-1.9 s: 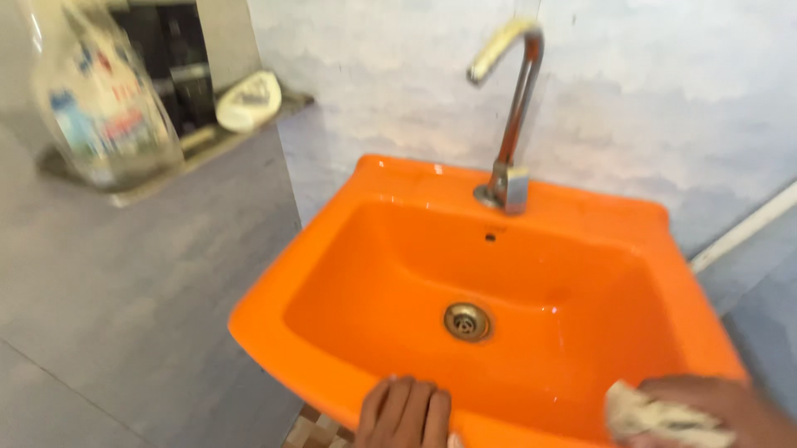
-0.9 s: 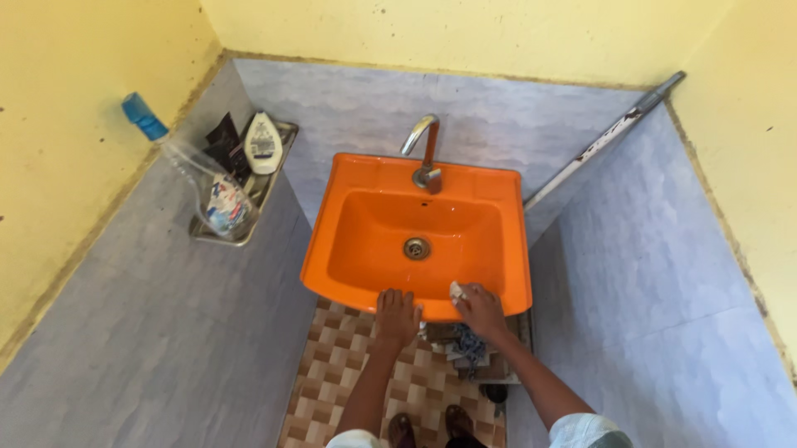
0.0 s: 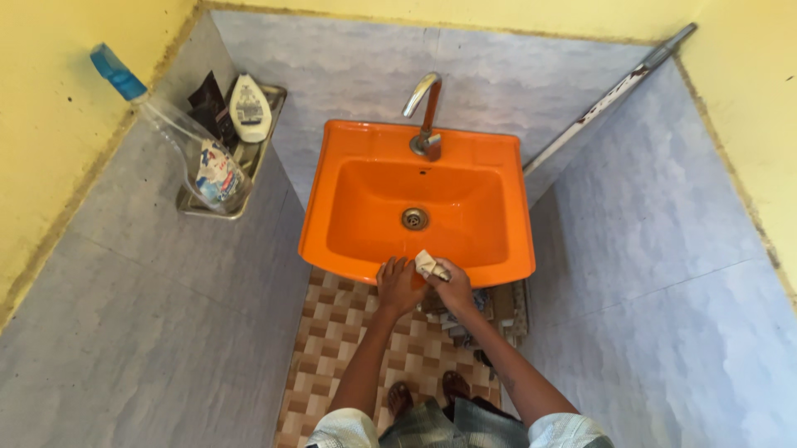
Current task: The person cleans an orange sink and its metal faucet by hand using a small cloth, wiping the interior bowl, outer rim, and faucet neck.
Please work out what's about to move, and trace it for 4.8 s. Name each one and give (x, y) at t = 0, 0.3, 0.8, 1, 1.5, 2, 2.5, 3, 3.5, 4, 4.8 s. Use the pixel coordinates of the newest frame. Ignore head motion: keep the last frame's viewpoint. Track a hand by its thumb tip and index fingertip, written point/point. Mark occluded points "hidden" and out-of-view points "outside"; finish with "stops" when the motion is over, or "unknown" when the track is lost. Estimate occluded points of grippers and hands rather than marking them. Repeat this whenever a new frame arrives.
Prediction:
small beige cloth: (428, 265) (428, 259) (418, 248) (409, 237) (401, 202) (395, 191) (384, 184) (386, 188) (388, 196) (387, 208) (375, 207)
left hand: (429, 284)/(414, 260) (427, 284)/(413, 259) (431, 258)/(415, 248) (423, 236)/(410, 230) (398, 197)/(402, 194) (386, 185)/(396, 180) (383, 169)/(388, 173) (373, 176)/(387, 178) (369, 183)/(382, 185) (366, 195)/(383, 205) (373, 203)/(377, 202)
right hand: (425, 274)/(429, 262) (429, 268)/(430, 259) (434, 235)/(426, 244) (429, 215)/(424, 229) (446, 152)/(431, 171) (430, 155)/(431, 167) (436, 153)/(429, 170) (433, 152)/(427, 168) (432, 153)/(444, 147) (432, 164)/(437, 146) (434, 165)/(438, 149)

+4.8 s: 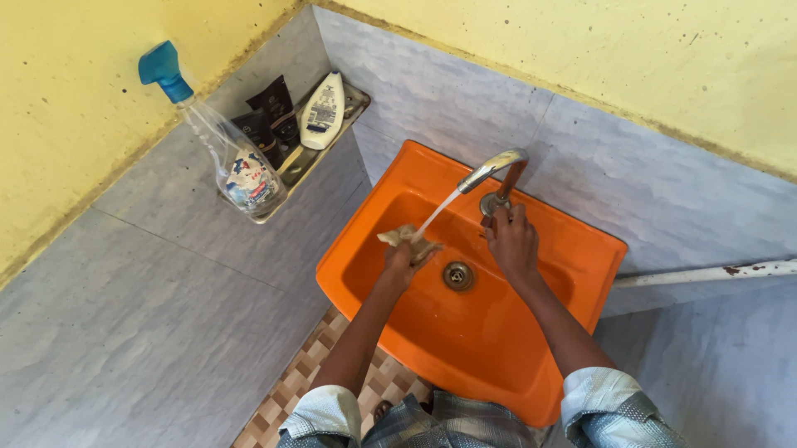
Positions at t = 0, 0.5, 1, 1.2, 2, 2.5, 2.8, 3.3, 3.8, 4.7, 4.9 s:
small beige cloth: (411, 243) (412, 246) (426, 249) (445, 267) (434, 278) (462, 263) (410, 263) (419, 238) (424, 243) (363, 222) (396, 185)
left hand: (409, 238)/(416, 237) (411, 240)/(419, 242) (415, 240)/(429, 240) (435, 252)/(443, 260) (370, 257)/(338, 240) (371, 244)/(340, 233) (371, 243)/(341, 231) (373, 244)/(342, 232) (371, 242)/(340, 232) (332, 239)/(334, 244) (341, 239)/(335, 249)
right hand: (487, 230)/(498, 217) (486, 226)/(499, 217) (491, 230)/(499, 240) (485, 244)/(442, 250) (420, 290)/(421, 286) (469, 278)/(461, 264) (416, 274)/(412, 264) (424, 241)/(418, 225) (429, 241)/(426, 227) (367, 227)/(360, 217) (400, 182)/(391, 171)

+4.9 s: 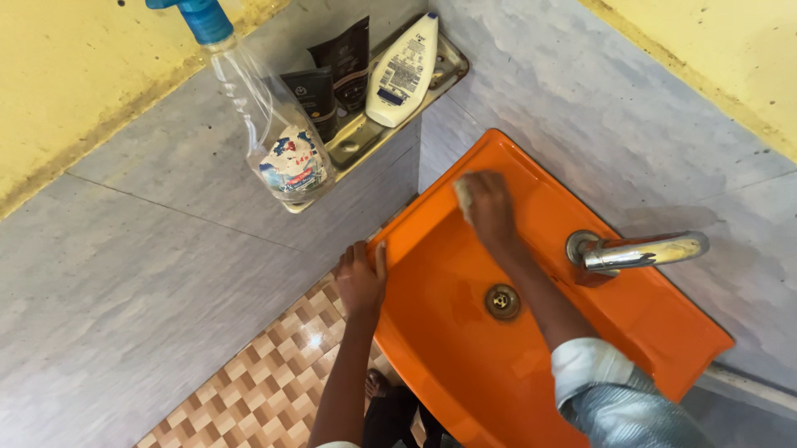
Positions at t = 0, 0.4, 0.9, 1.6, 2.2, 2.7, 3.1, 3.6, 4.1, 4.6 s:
small beige cloth: (464, 197) (465, 199) (399, 229) (491, 168) (410, 212) (411, 241) (443, 184) (410, 246) (406, 347) (478, 408)
left hand: (378, 242)/(366, 249) (381, 241)/(366, 247) (368, 242)/(368, 249) (368, 244)/(368, 252) (361, 257)/(357, 247) (355, 253)/(353, 246) (357, 253)/(353, 246) (355, 262)/(356, 258) (391, 332)/(394, 302) (411, 348)/(401, 336)
right hand: (469, 194)/(464, 178) (478, 186)/(470, 169) (395, 239)/(397, 234) (486, 170)/(491, 149) (407, 216)/(410, 213) (373, 255)/(372, 250) (437, 183)/(441, 183) (364, 268)/(362, 259) (408, 338)/(412, 310) (477, 413)/(486, 399)

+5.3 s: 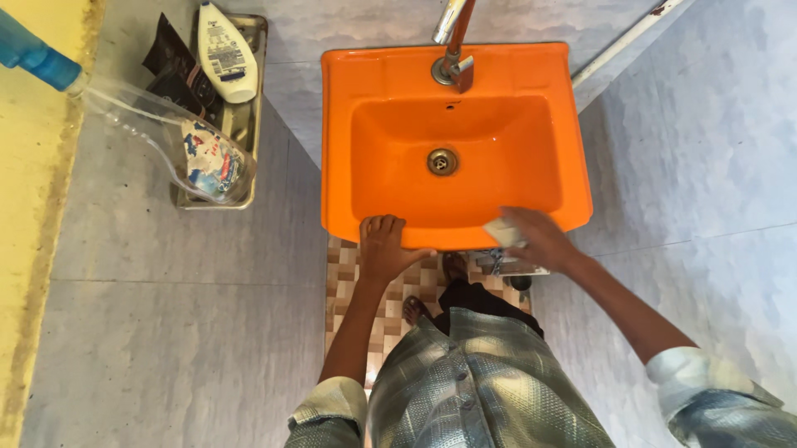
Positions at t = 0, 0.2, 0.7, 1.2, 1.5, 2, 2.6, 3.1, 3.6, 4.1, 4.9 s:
small beige cloth: (504, 231) (495, 236) (423, 241) (511, 231) (511, 233) (512, 234) (512, 232) (491, 233) (471, 240) (475, 223) (517, 202)
left hand: (430, 252)/(401, 222) (423, 252)/(403, 224) (409, 252)/(396, 224) (421, 248)/(407, 221) (420, 249)/(409, 220) (420, 249)/(409, 221) (422, 248)/(410, 218) (423, 245)/(411, 218) (428, 250)/(412, 222) (423, 245)/(404, 217) (449, 238)/(407, 214)
right hand: (507, 256)/(501, 209) (500, 257)/(489, 218) (431, 261)/(419, 225) (522, 251)/(509, 219) (522, 251)/(511, 219) (523, 251)/(511, 220) (522, 251)/(511, 220) (495, 257)/(486, 214) (477, 239)/(469, 223) (472, 210)/(485, 228) (507, 199)/(492, 189)

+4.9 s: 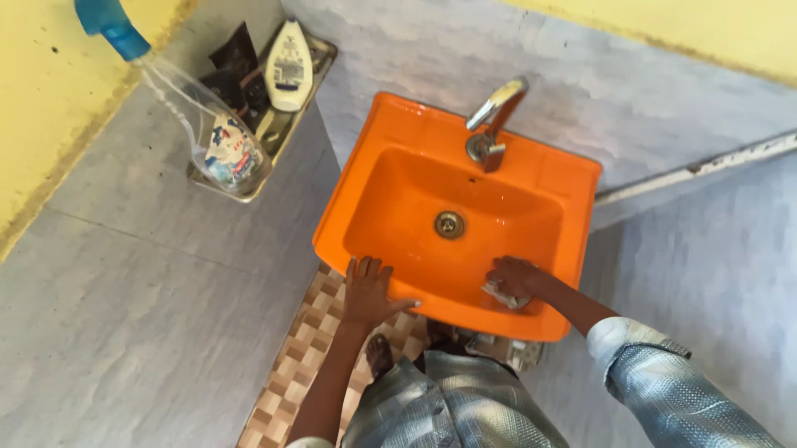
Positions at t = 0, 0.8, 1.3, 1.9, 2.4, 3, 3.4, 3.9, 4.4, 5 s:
small beige cloth: (504, 294) (493, 301) (469, 243) (503, 243) (393, 229) (424, 212) (441, 241) (421, 197) (523, 224) (386, 183)
left hand: (418, 307)/(388, 269) (413, 271)/(397, 268) (415, 275)/(394, 269) (376, 213)/(357, 182) (366, 197)/(349, 177) (365, 199)/(348, 181) (358, 197)/(347, 182) stops
right hand: (496, 287)/(485, 272) (489, 300)/(476, 295) (463, 257)/(458, 243) (498, 254)/(496, 246) (391, 246)/(390, 231) (430, 204)/(435, 201) (438, 247)/(437, 232) (430, 191)/(437, 193) (536, 224)/(527, 221) (385, 186)/(391, 175)

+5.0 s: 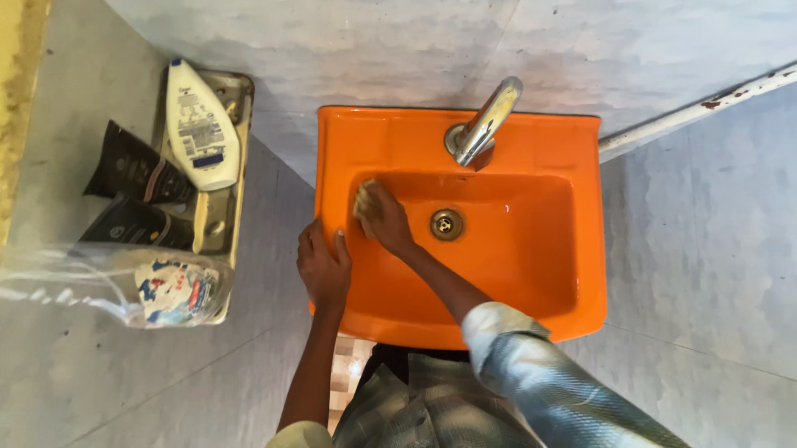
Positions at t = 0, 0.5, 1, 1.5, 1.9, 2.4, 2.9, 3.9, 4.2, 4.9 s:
small beige cloth: (365, 203) (508, 223) (424, 289) (494, 222) (485, 316) (565, 212) (582, 178) (503, 141) (528, 157) (588, 177)
left hand: (341, 233)/(320, 219) (347, 236)/(325, 221) (367, 293)/(319, 295) (384, 302)/(335, 310) (430, 299)/(419, 305) (433, 301)/(422, 310) (441, 301)/(424, 309) stops
right hand: (365, 207)/(367, 191) (508, 230)/(507, 225) (434, 297)/(425, 288) (491, 242)/(484, 225) (484, 316)/(479, 310) (563, 236)/(560, 212) (585, 165)/(600, 167) (504, 162)/(497, 144) (533, 177)/(526, 158) (589, 203)/(585, 185)

